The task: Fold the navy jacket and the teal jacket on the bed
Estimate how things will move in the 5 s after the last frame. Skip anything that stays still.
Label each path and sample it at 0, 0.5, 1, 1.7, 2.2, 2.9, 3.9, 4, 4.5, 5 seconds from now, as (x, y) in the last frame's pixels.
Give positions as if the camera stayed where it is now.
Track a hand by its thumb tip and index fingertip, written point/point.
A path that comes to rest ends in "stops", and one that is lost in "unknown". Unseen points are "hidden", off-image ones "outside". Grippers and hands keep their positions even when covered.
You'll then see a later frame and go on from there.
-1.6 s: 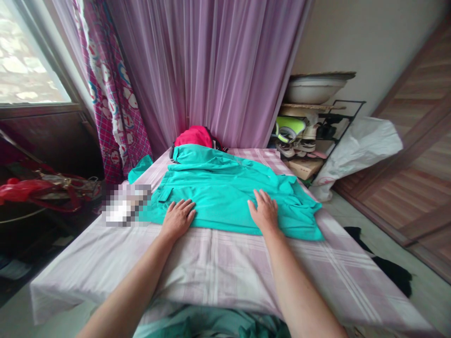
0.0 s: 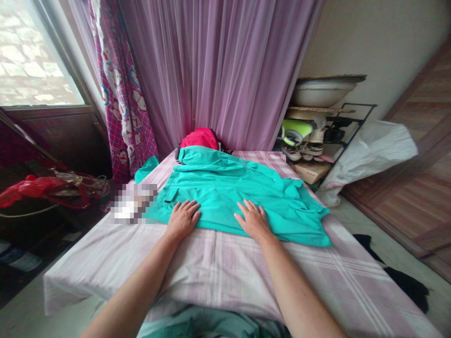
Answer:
teal jacket: (233, 195) (233, 195) (233, 195) (233, 195) (233, 195) (233, 195) (233, 195) (233, 195) (218, 192) (218, 194)
left hand: (199, 212)/(201, 205) (200, 212)/(201, 205) (200, 212)/(201, 205) (199, 212)/(201, 205) (199, 212)/(201, 205) (200, 212)/(201, 206) (186, 179)/(186, 177) (184, 171)/(184, 169) (183, 159)/(180, 161) (186, 158)/(184, 156)
right hand: (237, 213)/(238, 204) (239, 211)/(238, 200) (242, 209)/(242, 200) (241, 211)/(241, 204) (242, 211)/(241, 204) (242, 212)/(241, 205) (253, 179)/(252, 177) (254, 165)/(254, 163) (261, 159)/(263, 161) unknown

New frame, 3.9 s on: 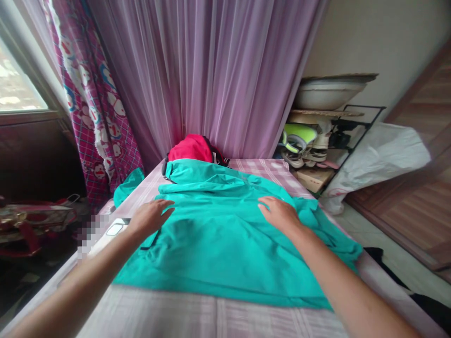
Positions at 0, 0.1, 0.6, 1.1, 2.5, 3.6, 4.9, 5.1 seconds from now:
teal jacket: (227, 235) (227, 235) (216, 222) (216, 224) (228, 230) stops
left hand: (174, 209)/(174, 203) (172, 196)/(172, 190) (170, 176)/(168, 177) (175, 174)/(172, 171) (193, 189)/(189, 179) (192, 198)/(187, 189) (200, 187)/(195, 177) (194, 186)/(186, 177)
right hand: (261, 205)/(257, 200) (259, 184)/(258, 179) (264, 172)/(266, 173) unknown

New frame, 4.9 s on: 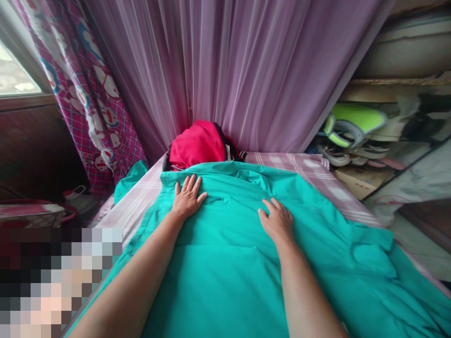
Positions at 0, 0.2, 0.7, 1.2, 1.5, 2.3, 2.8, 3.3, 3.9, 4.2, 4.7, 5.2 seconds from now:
left hand: (207, 193)/(202, 178) (200, 190)/(190, 177) (198, 205)/(193, 192) (180, 199)/(173, 192) (168, 197)/(161, 195) (161, 194)/(159, 196) (190, 198)/(188, 191) (195, 203)/(188, 191) unknown
right hand: (263, 209)/(262, 201) (263, 209)/(263, 202) (263, 210)/(263, 203) (264, 210)/(263, 203) (267, 207)/(265, 200) (267, 206)/(266, 200) (247, 215)/(246, 202) (275, 208)/(283, 201) (254, 213)/(258, 201) (276, 210)/(284, 204) (269, 207)/(278, 195) (257, 207)/(261, 196)

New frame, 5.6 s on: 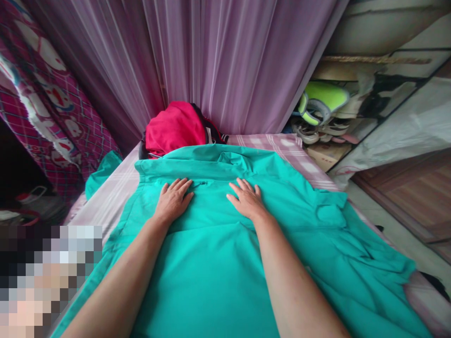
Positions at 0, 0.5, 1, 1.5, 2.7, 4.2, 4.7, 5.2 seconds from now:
left hand: (192, 193)/(192, 181) (191, 193)/(187, 180) (191, 193)/(188, 180) (192, 194)/(188, 180) (198, 176)/(198, 164) (166, 197)/(158, 186) (165, 196)/(158, 185) (158, 193)/(153, 183)
right hand: (230, 194)/(231, 184) (241, 189)/(246, 182) (241, 190)/(246, 182) (242, 190)/(246, 182) (233, 191)/(237, 181) (217, 204)/(219, 189) (259, 199)/(261, 187) (251, 153)/(248, 143)

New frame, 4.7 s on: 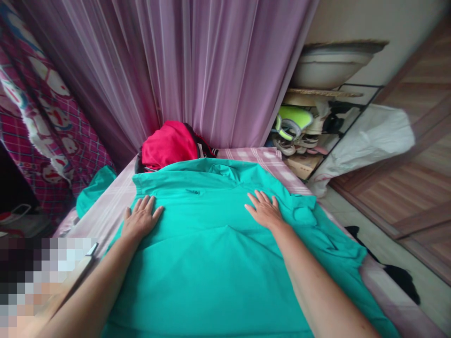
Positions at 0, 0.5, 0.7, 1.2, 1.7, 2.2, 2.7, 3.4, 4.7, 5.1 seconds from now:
teal jacket: (222, 242) (222, 242) (222, 242) (210, 234) (220, 262) (219, 267) (227, 258) (221, 259) (228, 268) (226, 267)
left hand: (161, 207)/(154, 197) (154, 205)/(149, 195) (146, 187)/(143, 176) (134, 196)/(138, 194) (126, 237)/(140, 233) (117, 228)/(130, 226) (154, 211)/(156, 203) (149, 207)/(143, 204) (146, 230)/(144, 215) (131, 284)/(141, 251)
right hand: (246, 205)/(248, 195) (237, 166)/(234, 157) (224, 162)/(221, 158) (244, 162)/(240, 164) (274, 247)/(272, 255) (268, 251)/(276, 263) (262, 200)/(264, 192) (271, 192)/(278, 194) (283, 251)/(270, 228) (289, 239)/(278, 237)

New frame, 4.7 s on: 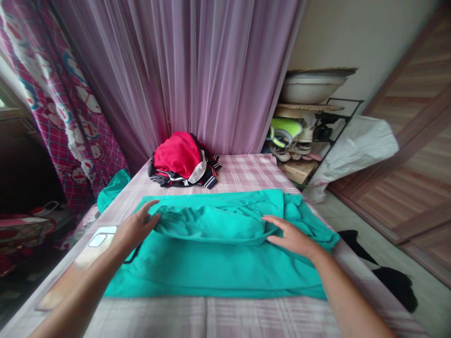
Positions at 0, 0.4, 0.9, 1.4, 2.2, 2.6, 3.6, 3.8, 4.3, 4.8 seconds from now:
left hand: (159, 214)/(157, 205) (148, 252)/(154, 231) (117, 220)/(116, 228) (160, 189)/(156, 198) (226, 243)/(225, 225) (227, 233)/(232, 231) (202, 220)/(198, 206) (203, 221)/(199, 206) unknown
right hand: (268, 236)/(260, 219) (276, 228)/(267, 227) (279, 218)/(272, 217) (260, 194)/(262, 198) (258, 193)/(253, 191) (269, 204)/(261, 204) (253, 197)/(259, 192) (257, 195)/(263, 192) (249, 188)/(253, 182) (231, 208)/(235, 200)

